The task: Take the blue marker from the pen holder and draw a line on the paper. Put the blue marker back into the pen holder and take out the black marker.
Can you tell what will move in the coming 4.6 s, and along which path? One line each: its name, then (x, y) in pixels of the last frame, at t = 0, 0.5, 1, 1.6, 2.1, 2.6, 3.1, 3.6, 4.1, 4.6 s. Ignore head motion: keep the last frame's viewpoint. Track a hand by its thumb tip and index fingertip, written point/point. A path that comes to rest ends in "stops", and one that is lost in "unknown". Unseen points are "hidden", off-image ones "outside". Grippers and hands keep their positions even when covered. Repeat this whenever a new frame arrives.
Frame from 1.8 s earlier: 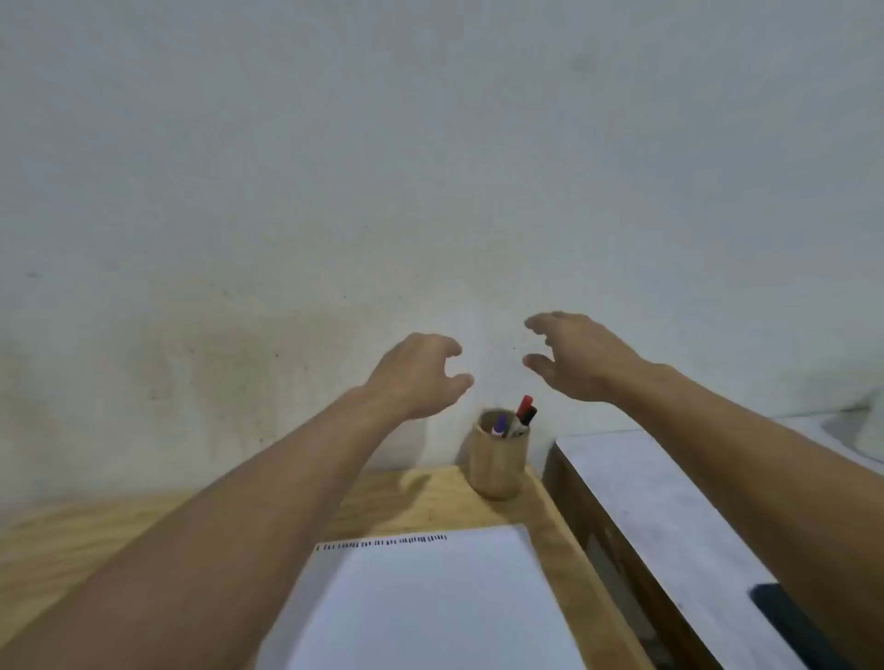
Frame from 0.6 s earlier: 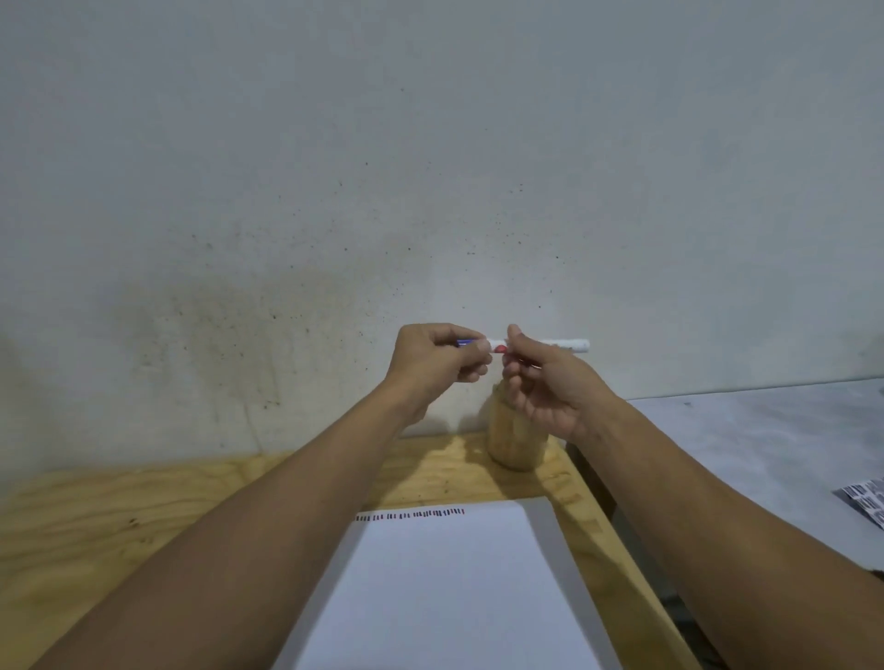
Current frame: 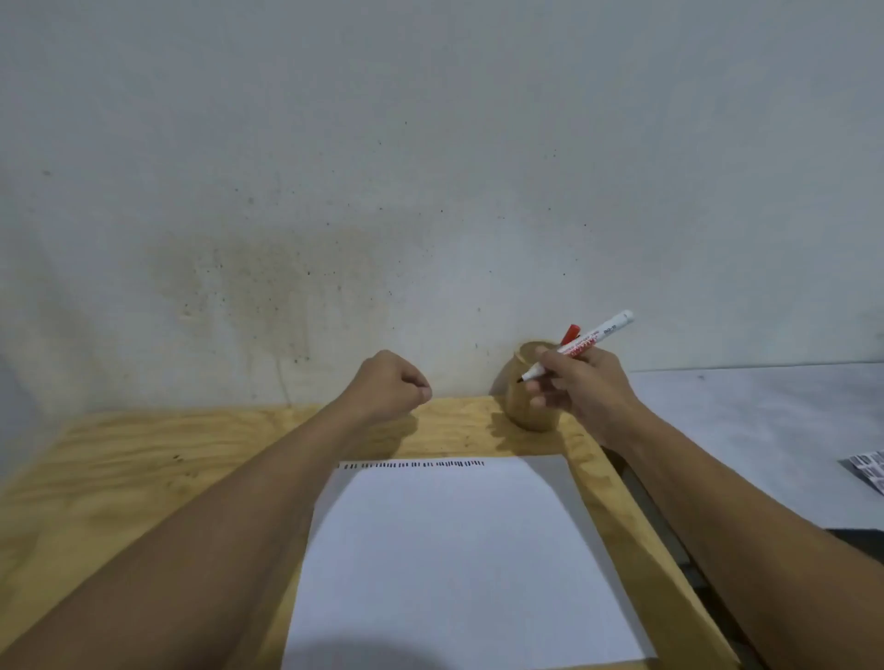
blue marker: (579, 344) (540, 421) (543, 429) (539, 434) (557, 429) (534, 398) (543, 393) (631, 329) (573, 330) (537, 341)
blue marker cap: (452, 373) (417, 425) (416, 430) (416, 430) (416, 430) (455, 409) (480, 405) (600, 387) (608, 299) (541, 324)
left hand: (427, 390)/(430, 396) (413, 435)/(415, 439) (485, 487)/(472, 474) (485, 487)/(473, 466) (440, 431)/(429, 411) (448, 413)/(451, 407) (473, 412)/(474, 404) (520, 398)/(516, 369) (530, 376)/(532, 368) (536, 364)/(536, 361)
right hand: (536, 355)/(530, 369) (502, 432)/(506, 441) (506, 445)/(509, 449) (501, 445)/(501, 451) (515, 433)/(518, 437) (502, 402)/(503, 399) (507, 387)/(505, 399) (605, 339)/(602, 344) (599, 302)/(589, 298) (549, 320)/(549, 321)

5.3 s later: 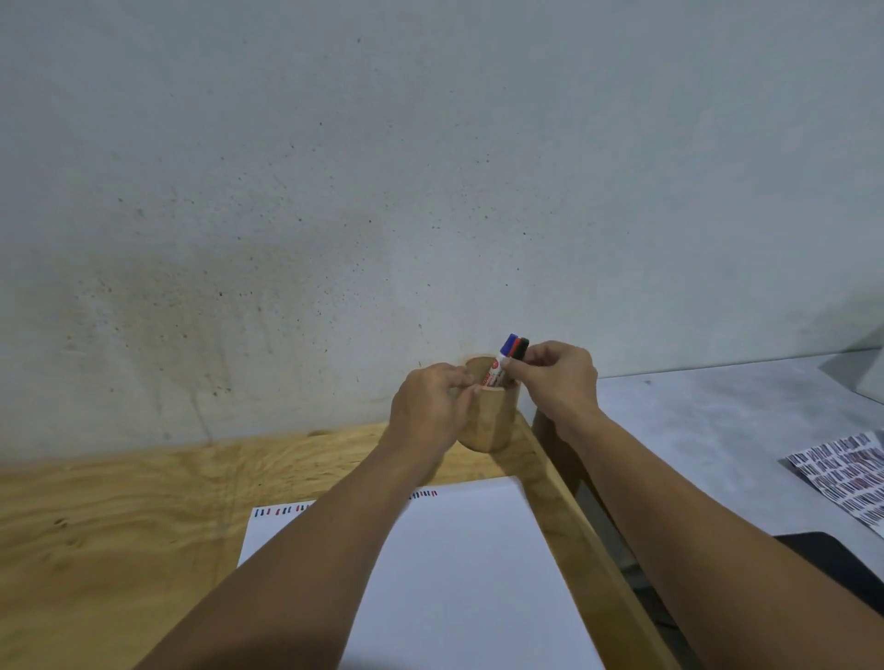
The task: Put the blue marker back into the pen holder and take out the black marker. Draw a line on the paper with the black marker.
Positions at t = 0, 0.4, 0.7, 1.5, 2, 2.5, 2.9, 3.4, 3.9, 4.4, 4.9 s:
black marker: (514, 361) (535, 281) (478, 376) (506, 446) (500, 444) (489, 471) (487, 474) (489, 474) (493, 475) (494, 458) (493, 435)
black marker cap: (521, 348) (529, 254) (452, 363) (409, 427) (387, 459) (387, 459) (387, 459) (387, 459) (387, 459) (388, 450) (430, 439)
left hand: (477, 383)/(474, 375) (478, 386)/(472, 346) (445, 352)/(448, 334) (388, 450)/(382, 445) (401, 460)/(383, 430) (433, 510)/(423, 488) (434, 510)/(414, 483) (423, 508)/(369, 470) (423, 508)/(370, 468) (392, 458)/(400, 452) (421, 442)/(428, 437)
right hand: (502, 358)/(516, 365) (527, 271)/(529, 265) (463, 365)/(465, 376) (490, 401)/(467, 394) (459, 456)/(458, 463) (455, 484)/(458, 486) (454, 485)/(460, 484) (455, 485)/(459, 484) (463, 479)/(463, 481) (466, 452)/(467, 447) (465, 418)/(467, 422)

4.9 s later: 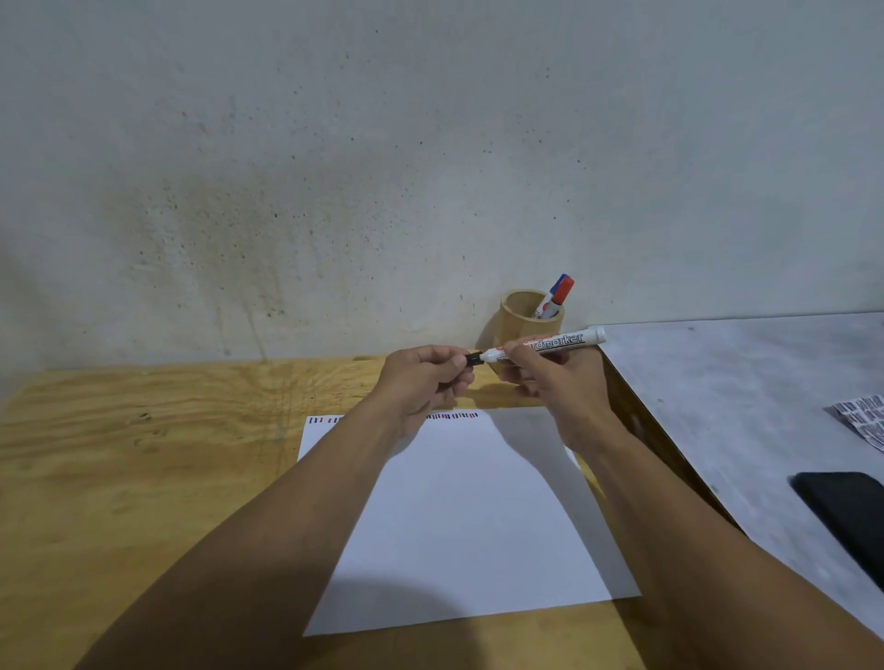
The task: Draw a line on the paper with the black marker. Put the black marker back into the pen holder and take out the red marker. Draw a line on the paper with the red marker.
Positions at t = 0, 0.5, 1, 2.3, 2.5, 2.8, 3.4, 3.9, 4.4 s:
black marker: (543, 345) (570, 315) (577, 279) (556, 300) stops
red marker: (555, 301) (555, 301) (555, 301) (553, 293) (580, 251) (585, 286) (557, 339) (585, 330) (537, 380)
black marker cap: (474, 359) (508, 343) hidden (564, 286) stops
red marker cap: (564, 290) (564, 290) (564, 290) (563, 270) (609, 199) (541, 247) (468, 350) (437, 378) (403, 375)
left hand: (463, 365)/(469, 362) (504, 347)/(503, 345) (503, 333)/(517, 297) (489, 344)/(514, 305) (487, 347)/(516, 303) (514, 302)/(501, 263) (463, 346)/(468, 355) (448, 390)/(440, 392) (458, 423)/(448, 410)
right hand: (508, 343)/(509, 347) (531, 318)/(519, 339) (576, 262)/(586, 258) (554, 277)/(561, 279) (604, 210)/(603, 206) (563, 268)/(549, 264) (547, 339)/(534, 330) (545, 344)/(535, 329) (498, 400)/(500, 399)

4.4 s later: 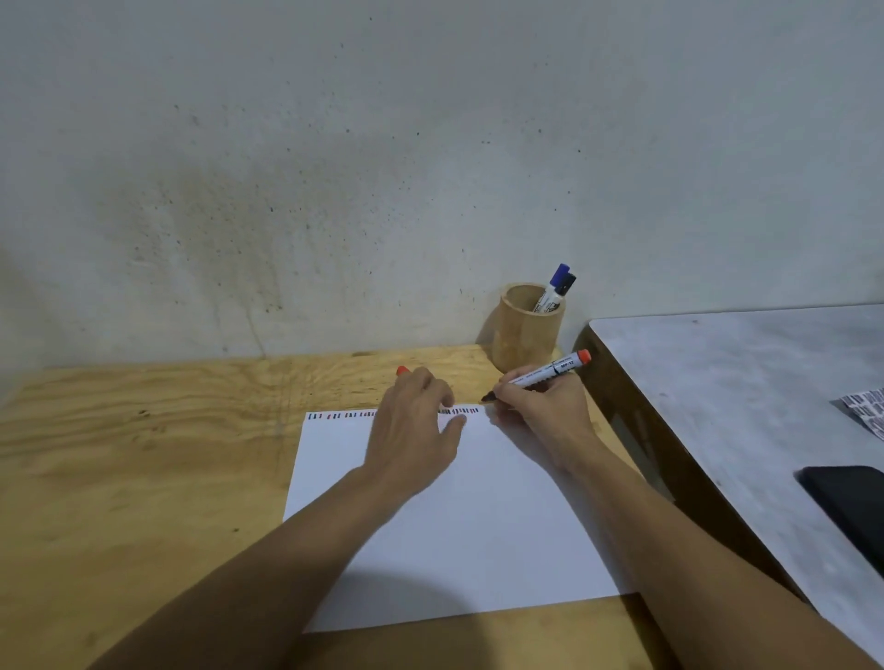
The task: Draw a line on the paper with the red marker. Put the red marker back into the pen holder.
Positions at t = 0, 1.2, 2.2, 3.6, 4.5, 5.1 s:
red marker: (539, 374) (543, 379) (536, 383) (544, 316) (574, 249) (542, 285)
red marker cap: (402, 370) (454, 380) (454, 380) (476, 338) (527, 283) (556, 252)
left hand: (458, 418)/(448, 405) (465, 386)/(448, 349) (476, 424)/(468, 403) (467, 344)/(470, 344) (485, 339)/(503, 300) (486, 351)/(515, 302)
right hand: (499, 395)/(501, 394) (505, 394)/(505, 397) (501, 403)/(503, 402) (489, 323)/(491, 336) (594, 255)/(606, 258) (548, 261)/(550, 237)

